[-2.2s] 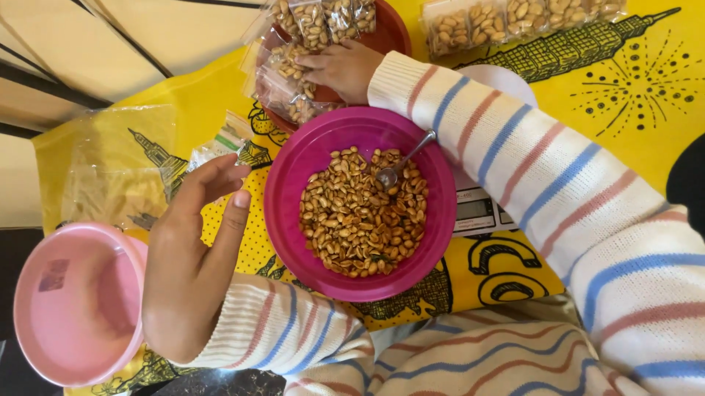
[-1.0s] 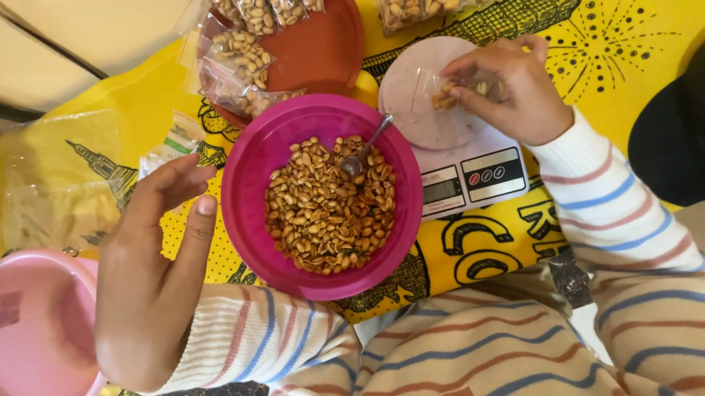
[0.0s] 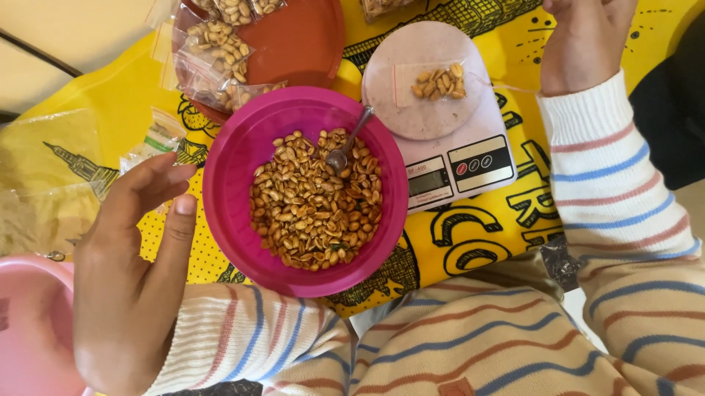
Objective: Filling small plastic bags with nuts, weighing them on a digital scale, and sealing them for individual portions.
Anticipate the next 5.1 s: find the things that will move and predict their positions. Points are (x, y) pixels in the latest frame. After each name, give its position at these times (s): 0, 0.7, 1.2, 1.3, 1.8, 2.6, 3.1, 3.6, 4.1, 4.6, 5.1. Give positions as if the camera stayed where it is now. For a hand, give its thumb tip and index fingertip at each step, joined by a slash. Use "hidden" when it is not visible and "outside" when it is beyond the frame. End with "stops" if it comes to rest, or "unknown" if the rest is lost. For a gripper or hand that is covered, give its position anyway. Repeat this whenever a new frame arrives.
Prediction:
right hand: outside outside (447, 57)/(450, 32) (438, 71)/(442, 45) (416, 97)/(417, 64) (410, 103)/(413, 62) (411, 103)/(413, 65) (471, 42)/(462, 8) (471, 31)/(470, 10) (465, 40)/(463, 13) (460, 46)/(457, 24)

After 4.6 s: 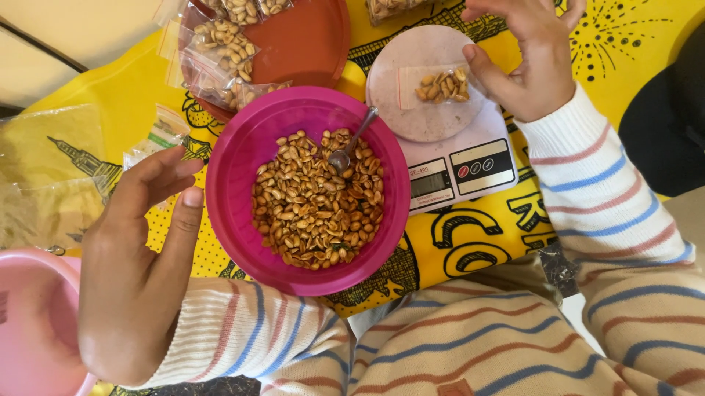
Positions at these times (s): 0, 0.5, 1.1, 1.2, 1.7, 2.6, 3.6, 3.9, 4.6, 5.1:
small zip bag of peanuts: (435, 87) (435, 87) (435, 87) (435, 87) (440, 85) (386, 176) (345, 155) (339, 150) (351, 150) (354, 157)
left hand: (194, 195)/(179, 154) (193, 195)/(179, 156) (193, 197)/(180, 157) (193, 197)/(179, 156) (212, 192)/(198, 151) (368, 188)/(353, 186) (351, 183)/(317, 137) (347, 175)/(315, 105) (361, 189)/(329, 132) (347, 175)/(335, 149)
right hand: (471, 42)/(469, 15) (465, 48)/(463, 26) (433, 101)/(435, 63) (430, 102)/(433, 64) (433, 85)/(433, 79) (406, 165)/(377, 161) (362, 176)/(338, 136) (369, 186)/(371, 148) (369, 169)/(361, 146) (368, 174)/(363, 161)

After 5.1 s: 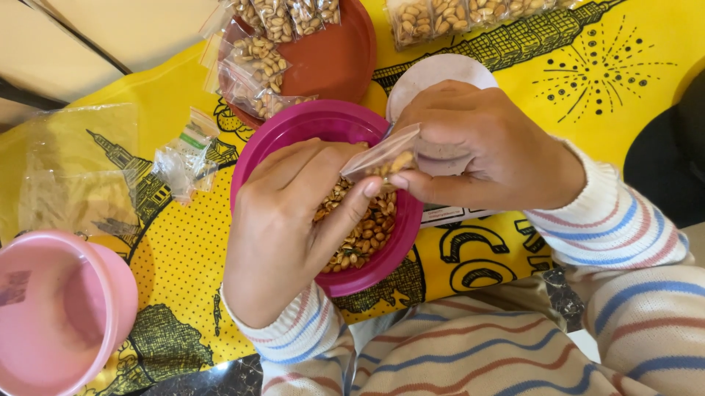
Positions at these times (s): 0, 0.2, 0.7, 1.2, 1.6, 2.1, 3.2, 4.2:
small zip bag of peanuts: (384, 161) (382, 164) (381, 168) (383, 170) (387, 174) (384, 169) (384, 156) (384, 191)
left hand: (376, 177)/(366, 154) (368, 171)/(363, 159) (366, 174)/(363, 156) (369, 177)/(365, 159) (375, 178)/(370, 166) (369, 174)/(366, 158) (388, 198)/(359, 158) (382, 178)/(366, 180)
right hand: (393, 179)/(389, 167) (397, 172)/(379, 163) (408, 143)/(407, 142) (406, 142)/(407, 145) (400, 151)/(399, 152) (398, 185)/(385, 145) (393, 186)/(365, 154) (386, 195)/(393, 198)

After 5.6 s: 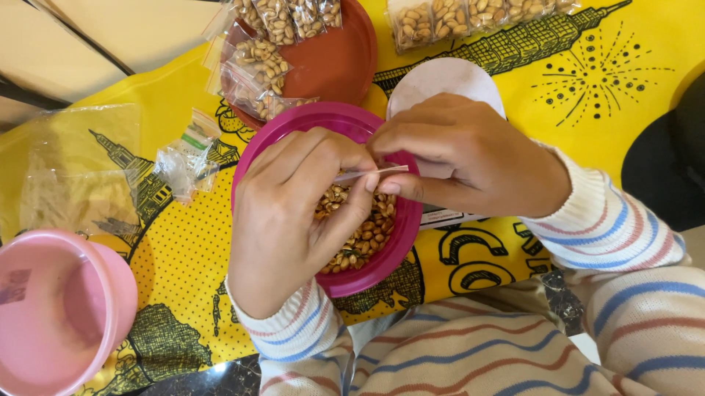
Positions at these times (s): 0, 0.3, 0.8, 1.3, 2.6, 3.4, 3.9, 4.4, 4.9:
small zip bag of peanuts: (374, 179) (375, 181) (383, 177) (376, 181) (381, 174) (390, 185) (390, 183) (385, 178) (387, 155)
left hand: (374, 167)/(368, 172) (379, 171)/(374, 173) (378, 168)/(370, 171) (380, 171)/(372, 178) (380, 173)/(369, 162) (378, 174)/(367, 166) (368, 167)/(362, 163) (363, 165)/(358, 168) (376, 172)/(339, 118)
right hand: (382, 190)/(371, 168) (390, 176)/(390, 172) (395, 170)/(394, 166) (390, 174)/(393, 171) (399, 164)/(396, 163) (392, 187)/(393, 176) (395, 182)/(391, 168) (400, 175)/(387, 161) (390, 172)/(368, 155)

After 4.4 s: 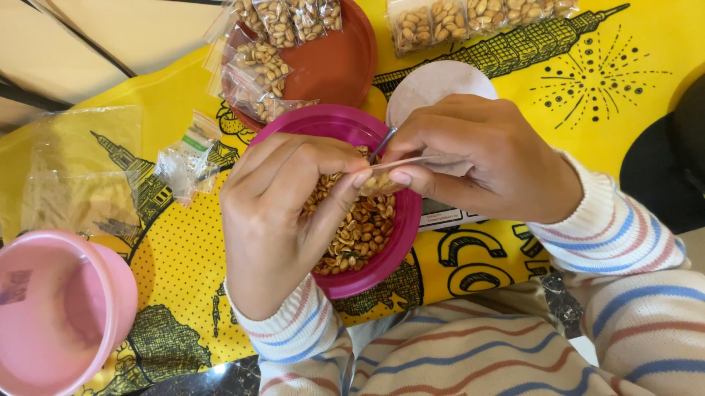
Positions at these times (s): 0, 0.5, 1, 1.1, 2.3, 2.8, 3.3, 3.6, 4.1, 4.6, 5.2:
small zip bag of peanuts: (386, 178) (388, 156) (370, 162) (359, 162) hidden hidden hidden hidden hidden hidden hidden
left hand: (363, 166)/(358, 168) (376, 173)/(339, 119) (418, 223)/(360, 134) (410, 211)/(351, 131) (377, 179)/(355, 118) (375, 178)/(354, 122) (310, 181)/(300, 136) (242, 183)/(242, 152) (211, 145)/(215, 123) (236, 123)/(243, 104) (230, 117)/(232, 96)
right hand: (400, 176)/(387, 162) (390, 172)/(369, 155) (371, 185)/(390, 135) (388, 182)/(381, 141) unknown

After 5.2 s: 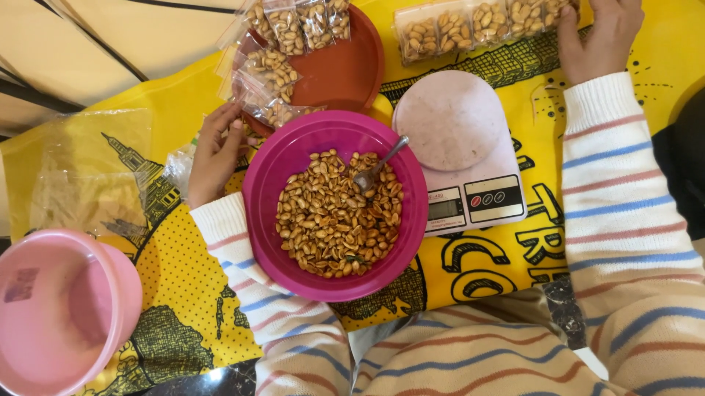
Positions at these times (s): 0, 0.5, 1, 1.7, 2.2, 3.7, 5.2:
small zip bag of peanuts: (262, 102) (264, 100) (254, 105) (417, 143) (454, 101) (453, 111) (445, 109)
left hand: (239, 122)/(242, 102) (251, 125)/(258, 104) (213, 129)/(231, 101) (380, 196)/(396, 134) (380, 201)/(389, 141) (346, 190)/(349, 140) (343, 184)/(343, 134)
right hand: (572, 2)/outside (574, 3)/outside outside/(558, 9) (447, 133)/(445, 130) (461, 96)/(457, 97) (497, 42)/(494, 51) (449, 126)/(459, 107)

